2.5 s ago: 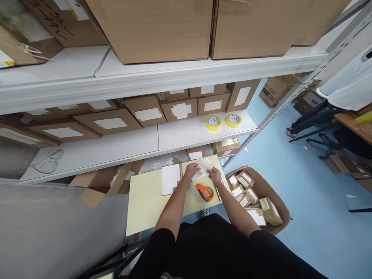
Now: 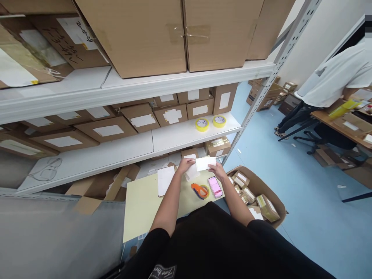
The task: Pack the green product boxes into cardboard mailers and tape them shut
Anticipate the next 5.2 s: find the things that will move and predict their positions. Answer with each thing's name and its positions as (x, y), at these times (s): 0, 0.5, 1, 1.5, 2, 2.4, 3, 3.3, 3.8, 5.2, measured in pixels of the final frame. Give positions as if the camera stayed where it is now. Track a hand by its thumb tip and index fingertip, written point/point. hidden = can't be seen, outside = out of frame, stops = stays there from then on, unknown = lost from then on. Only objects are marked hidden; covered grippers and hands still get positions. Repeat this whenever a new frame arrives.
white label strip: (205, 164) (201, 164) (201, 171) stops
single white shipping label: (190, 166) (187, 171) (166, 174) (167, 175) (175, 183) (176, 183) (179, 182) (179, 181) (175, 180) (53, 227)
left hand: (196, 162)/(195, 161) (187, 178)/(186, 177) (171, 179)/(172, 179) (172, 179)/(173, 180) (175, 183)/(177, 181) (176, 182)/(178, 181) (179, 181)/(181, 180) (181, 182)/(181, 179) (176, 180)/(177, 181) (51, 239)/(56, 237)
right hand: (208, 165)/(209, 163) (190, 170)/(189, 164) (176, 184)/(177, 185) (177, 182)/(179, 183) (176, 181)/(177, 184) (177, 181)/(178, 184) (179, 181)/(180, 183) (179, 181)/(180, 183) (179, 182)/(180, 183) (94, 190)/(102, 185)

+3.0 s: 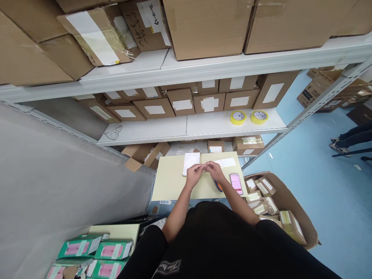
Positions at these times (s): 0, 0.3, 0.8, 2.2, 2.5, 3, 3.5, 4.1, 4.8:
single white shipping label: (203, 167) (204, 166) (200, 164) (113, 171) (144, 168) (183, 163) (192, 166) stops
left hand: (204, 166)/(205, 165) (205, 168)/(206, 165) (202, 165)/(202, 165) (111, 178)/(114, 178) (144, 172)/(145, 172) (181, 166)/(180, 165) (190, 172)/(188, 172) (192, 172)/(190, 172) (192, 172)/(192, 172)
right hand: (204, 166)/(204, 168) (204, 166)/(205, 168) (204, 167)/(205, 168) (137, 154)/(142, 152) (147, 166)/(150, 171) (184, 167)/(187, 170) (195, 172)/(199, 169) (197, 173)/(201, 172) (198, 174)/(200, 172)

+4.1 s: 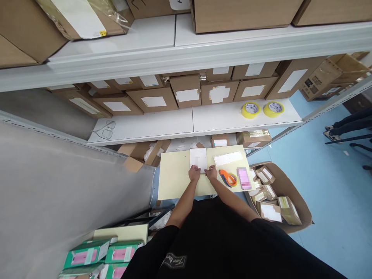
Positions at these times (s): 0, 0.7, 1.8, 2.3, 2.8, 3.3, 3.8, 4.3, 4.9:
single white shipping label: (200, 162) (199, 161) (192, 161) hidden hidden hidden hidden hidden hidden
small taped cardboard mailer: (199, 160) (199, 160) (193, 161) (181, 162) (217, 171) (267, 182) (311, 204) (309, 209) hidden
left hand: (199, 169)/(198, 169) (200, 169)/(199, 169) (195, 169)/(195, 162) (183, 169)/(179, 161) unknown
right hand: (205, 170)/(209, 168) (205, 170)/(207, 169) (198, 169)/(200, 167) (185, 169)/(188, 166) unknown

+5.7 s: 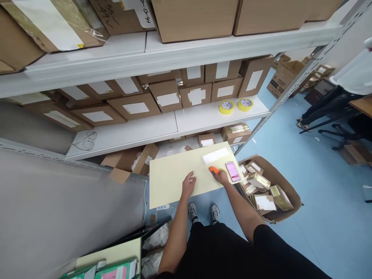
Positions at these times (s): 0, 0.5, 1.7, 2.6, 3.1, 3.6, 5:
orange tape dispenser: (215, 172) hidden (185, 161) (176, 162) (175, 167) (173, 168) (173, 173)
left hand: (196, 176)/(194, 172) (200, 183)/(198, 179) (172, 179)/(181, 173) (163, 180)/(170, 176) (164, 183)/(169, 182) (163, 181)/(168, 181) (158, 174)/(162, 177)

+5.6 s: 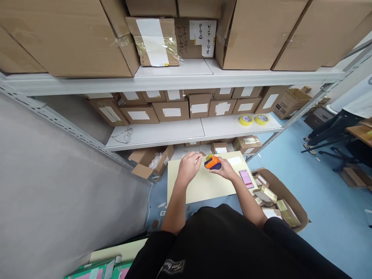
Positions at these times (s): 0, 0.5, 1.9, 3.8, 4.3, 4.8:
orange tape dispenser: (212, 162) (219, 150) (226, 125) stops
green product box: hidden hidden hidden outside (143, 252) (196, 178)
left hand: (200, 158)/(204, 159) (201, 163)/(200, 155) (193, 180)/(186, 172) unknown
right hand: (210, 170)/(213, 160) (218, 155)/(221, 147) (204, 156)/(200, 151) outside (155, 248)/(144, 236) (203, 181)/(198, 170)

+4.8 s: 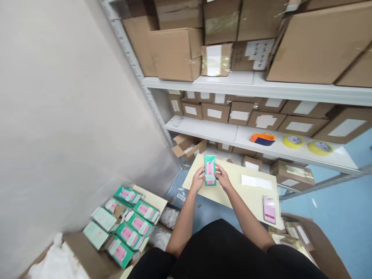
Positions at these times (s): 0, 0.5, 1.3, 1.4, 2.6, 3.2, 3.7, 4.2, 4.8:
green product box: (210, 170) (230, 166) (219, 169) (219, 170) (217, 166) (216, 169) stops
left hand: (206, 177)/(205, 165) (225, 168)/(225, 159) unknown
right hand: (214, 174)/(214, 165) (232, 169)/(236, 162) (221, 176)/(222, 171) (221, 176)/(222, 171) (217, 171)/(219, 163) (217, 174)/(220, 167) (216, 172)/(221, 168) (219, 170)/(223, 168) (215, 172)/(218, 170)

